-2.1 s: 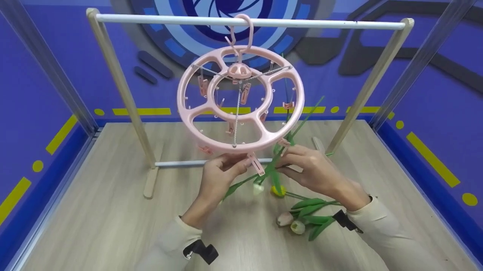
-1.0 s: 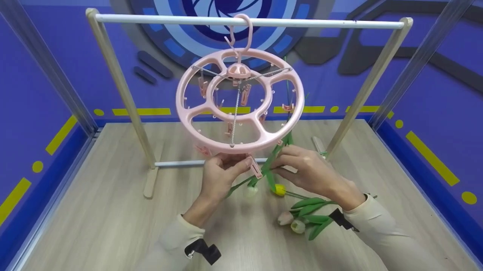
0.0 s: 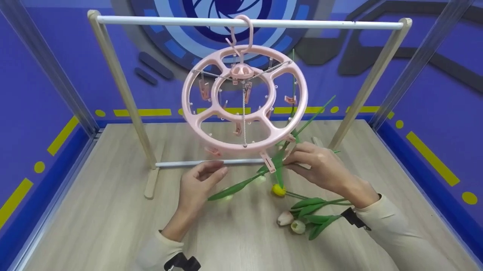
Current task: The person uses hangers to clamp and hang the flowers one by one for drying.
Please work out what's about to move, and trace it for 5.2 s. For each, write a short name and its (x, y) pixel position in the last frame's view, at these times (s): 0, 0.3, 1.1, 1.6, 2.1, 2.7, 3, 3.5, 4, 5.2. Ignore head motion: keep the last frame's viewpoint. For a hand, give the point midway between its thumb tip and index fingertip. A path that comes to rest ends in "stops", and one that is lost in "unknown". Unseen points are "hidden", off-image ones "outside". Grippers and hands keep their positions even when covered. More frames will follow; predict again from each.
pink round clip hanger: (244, 97) (244, 97) (241, 96) (239, 97) (240, 96) (231, 93) stops
white tulip: (264, 172) (273, 170) (276, 164) (278, 163) (279, 158) (275, 148) (276, 146) (262, 159) stops
pink tulip: (315, 205) (315, 205) (315, 205) (315, 205) (315, 205) (315, 205) (315, 205) (315, 205) (315, 205) (318, 195)
left hand: (228, 170) (218, 165) (232, 157) (230, 157) (237, 161) (236, 157) stops
right hand: (288, 169) (295, 166) (300, 162) (302, 161) (306, 158) (307, 152) (323, 143) (333, 163) (332, 189) (339, 193)

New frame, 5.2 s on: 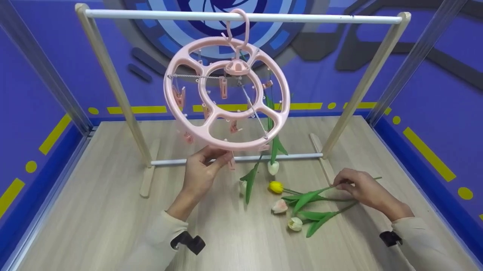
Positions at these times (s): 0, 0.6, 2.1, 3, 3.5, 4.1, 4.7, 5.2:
pink tulip: (315, 193) (307, 180) (261, 170) (257, 171) (256, 171) (258, 171) (265, 168) (266, 167)
left hand: (234, 155) (236, 157) (252, 155) (252, 153) (252, 155) (239, 164) (214, 150) (218, 151)
right hand: (337, 190) (331, 178) (281, 166) (272, 168) (270, 170) (276, 169) (286, 166) (288, 166)

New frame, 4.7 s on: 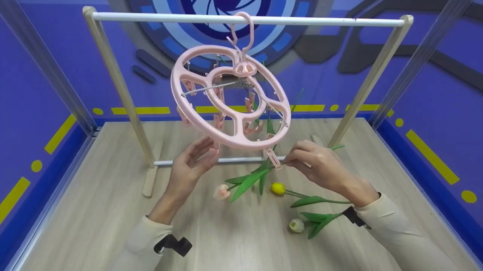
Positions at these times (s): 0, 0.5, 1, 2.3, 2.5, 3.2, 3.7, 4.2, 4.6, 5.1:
pink tulip: (268, 169) (269, 169) (272, 165) (267, 151) stops
yellow tulip: (314, 199) (314, 199) (314, 199) (314, 199) (314, 199) (314, 199) (316, 200) (313, 184) (310, 181) (302, 178)
left hand: (217, 151) (221, 152) (229, 158) (243, 165) stops
right hand: (288, 167) (290, 168) (292, 166) (307, 172) (314, 180) (332, 204) (337, 205) (335, 190) (330, 186) (324, 182)

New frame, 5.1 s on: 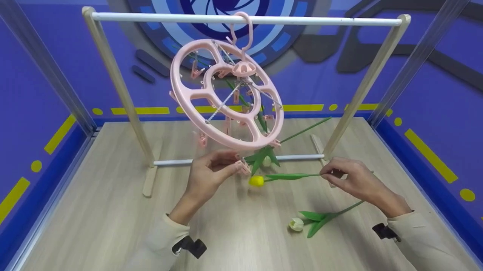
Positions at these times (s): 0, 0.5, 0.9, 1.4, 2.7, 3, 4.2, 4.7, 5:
yellow tulip: (303, 175) (296, 173) (290, 172) (278, 171) (251, 170) (250, 170) (251, 170) (257, 169) (259, 168)
left hand: (242, 163) (243, 163) (243, 161) (244, 160) (250, 159) (250, 159) (248, 158) (230, 161) (225, 144)
right hand: (324, 180) (321, 177) (314, 175) (300, 172) (269, 171) (268, 171) (268, 171) (279, 169) (283, 168)

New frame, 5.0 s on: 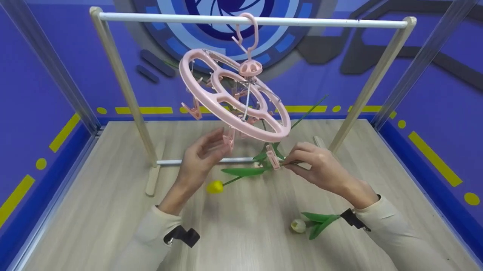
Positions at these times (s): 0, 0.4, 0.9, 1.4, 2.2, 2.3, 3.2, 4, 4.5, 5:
yellow tulip: (263, 169) (264, 168) (267, 167) (272, 160) (275, 155) (271, 163) stops
white tulip: (330, 218) (330, 218) (330, 218) (330, 218) (330, 218) (330, 218) (330, 218) (330, 218) (330, 220) (310, 200)
left hand: (229, 144) (234, 140) (241, 152) (250, 160) (252, 160) stops
right hand: (287, 169) (288, 169) (291, 168) (293, 166) (291, 159) (293, 161) (328, 199) (348, 210) (351, 215) (336, 197)

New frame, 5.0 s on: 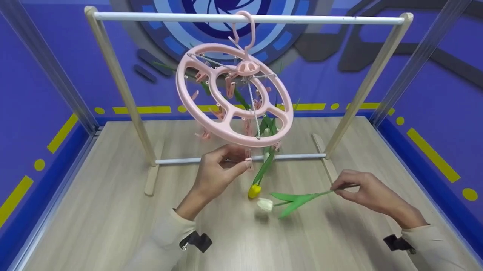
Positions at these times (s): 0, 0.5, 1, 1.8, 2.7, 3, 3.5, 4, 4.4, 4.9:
white tulip: (308, 197) (274, 180) (255, 172) (249, 170) (249, 170) (249, 169) (253, 164) (261, 154) (260, 149) (255, 147)
left hand: (252, 160) (254, 160) (256, 159) (255, 158) (252, 156) (253, 156) (252, 156) (248, 150) (245, 147) (238, 146)
right hand: (335, 194) (302, 176) (281, 169) (272, 168) (271, 169) (271, 169) (269, 166) (297, 140) (321, 130) (329, 139)

